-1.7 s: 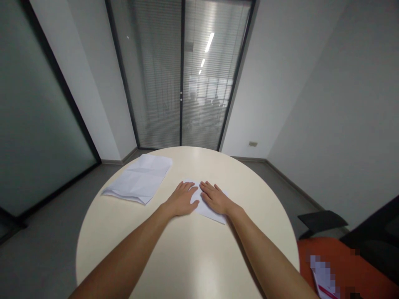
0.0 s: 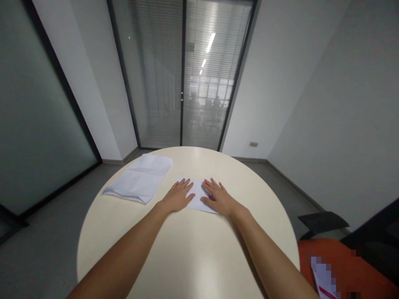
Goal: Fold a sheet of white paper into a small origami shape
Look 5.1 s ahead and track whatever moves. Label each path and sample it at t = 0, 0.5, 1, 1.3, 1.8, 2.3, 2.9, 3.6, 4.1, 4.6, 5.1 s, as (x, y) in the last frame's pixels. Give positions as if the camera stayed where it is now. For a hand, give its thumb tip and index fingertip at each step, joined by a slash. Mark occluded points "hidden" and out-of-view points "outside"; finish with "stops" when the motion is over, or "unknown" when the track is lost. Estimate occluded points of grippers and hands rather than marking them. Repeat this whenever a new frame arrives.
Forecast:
left hand: (194, 194)/(193, 184) (196, 196)/(196, 185) (197, 199)/(193, 185) (197, 202)/(197, 187) (190, 190)/(188, 180) (195, 195)/(192, 184) (192, 191)/(190, 182) (193, 193)/(192, 184) (188, 191)/(194, 185) (192, 206)/(193, 202) (192, 202)/(193, 203)
right hand: (202, 199)/(202, 184) (204, 214)/(204, 187) (216, 220)/(211, 190) (204, 206)/(203, 186) (204, 209)/(206, 186) (209, 201)/(211, 186) (200, 212)/(201, 190) (202, 217)/(202, 188) (204, 219)/(202, 192) (207, 221)/(202, 197) (207, 218)/(202, 200)

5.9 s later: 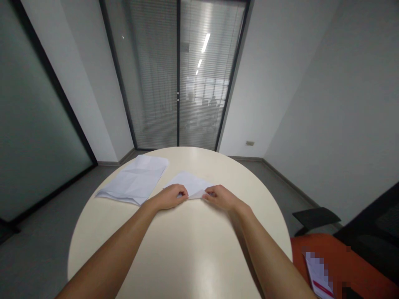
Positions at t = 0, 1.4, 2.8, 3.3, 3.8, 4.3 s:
left hand: (188, 197)/(187, 200) (184, 196)/(188, 191) (186, 194)/(182, 182) (186, 193)/(180, 181) (185, 195)/(192, 187) (188, 195)/(191, 185)
right hand: (204, 196)/(208, 202) (203, 191)/(201, 187) (187, 204)/(190, 189) (182, 211)/(188, 193) (197, 200)/(205, 188) (195, 196)/(201, 185)

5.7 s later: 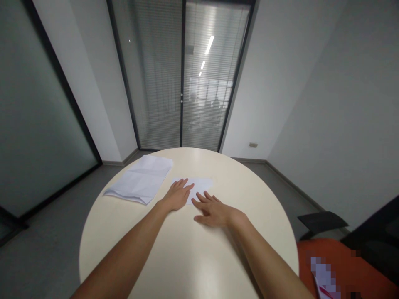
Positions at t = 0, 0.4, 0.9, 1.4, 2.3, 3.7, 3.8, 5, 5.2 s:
left hand: (189, 191)/(193, 184) (189, 191)/(193, 185) (193, 196)/(194, 187) (194, 196)/(194, 187) (194, 197)/(195, 187) (194, 197)/(197, 190) (193, 198)/(197, 190) (200, 209)/(201, 192) (199, 208)/(201, 196)
right hand: (195, 220)/(192, 200) (197, 214)/(197, 197) (208, 192)/(209, 183) (202, 201)/(209, 184) (207, 192)/(210, 184) (201, 197)/(195, 189) (201, 196)/(196, 189) (206, 205)/(202, 205) (206, 206)/(203, 205)

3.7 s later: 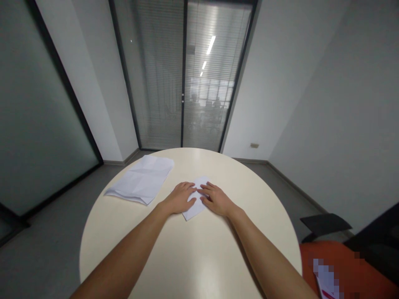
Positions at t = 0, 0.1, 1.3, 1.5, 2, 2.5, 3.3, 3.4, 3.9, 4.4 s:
folded white paper sheet: (196, 199) (196, 199) (194, 192) (195, 192) (196, 192) stops
left hand: (195, 199)/(198, 191) (195, 199)/(199, 191) (201, 210)/(203, 193) (200, 209)/(202, 198) (196, 205)/(195, 205) (194, 197)/(193, 202) (191, 194)/(190, 194) (191, 195)/(190, 194) (190, 195)/(191, 190) (186, 191)/(190, 189)
right hand: (202, 198)/(197, 190) (202, 197)/(198, 190) (208, 206)/(203, 207) (207, 208)/(204, 206) (208, 205)/(205, 206) (208, 204)/(206, 206) (209, 201)/(209, 203) (210, 202)/(209, 202) (209, 202)/(203, 200) (209, 206)/(201, 202)

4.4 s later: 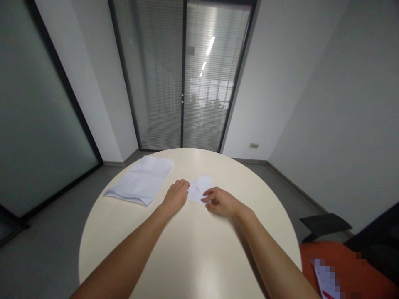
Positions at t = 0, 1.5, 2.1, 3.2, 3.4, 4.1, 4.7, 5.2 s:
folded white paper sheet: (198, 191) (199, 193) (199, 194) (201, 192) (200, 192) (198, 198) (202, 215) (204, 208)
left hand: (186, 192)/(190, 189) (201, 200)/(192, 190) (196, 197)/(187, 186) (201, 202)/(194, 191) (200, 201)/(195, 190) (190, 194)/(191, 186) (201, 201)/(205, 200) (202, 203)/(206, 198)
right hand: (209, 207)/(201, 202) (206, 207)/(200, 191) (206, 208)/(202, 191) (207, 198)/(212, 185) (207, 199)/(212, 186) (205, 206)/(210, 212) (206, 198)/(201, 191) (212, 194)/(211, 191)

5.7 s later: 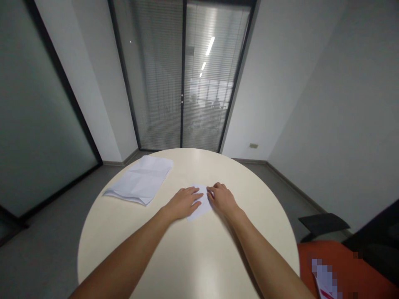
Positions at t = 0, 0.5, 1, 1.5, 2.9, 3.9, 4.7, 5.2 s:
folded white paper sheet: (200, 203) (200, 197) (199, 196) (200, 195) stops
left hand: (201, 203)/(204, 195) (195, 201)/(200, 193) (197, 196)/(199, 193) (199, 207)/(201, 195) (191, 193)/(194, 193) (192, 196)/(198, 198) (202, 204)/(201, 192) (201, 202)/(197, 189)
right hand: (209, 192)/(208, 191) (205, 194)/(204, 193) (200, 207)/(200, 190) (203, 204)/(204, 193) (215, 193)/(213, 195) (209, 193)/(202, 187) (208, 196)/(210, 185) (206, 196)/(211, 185)

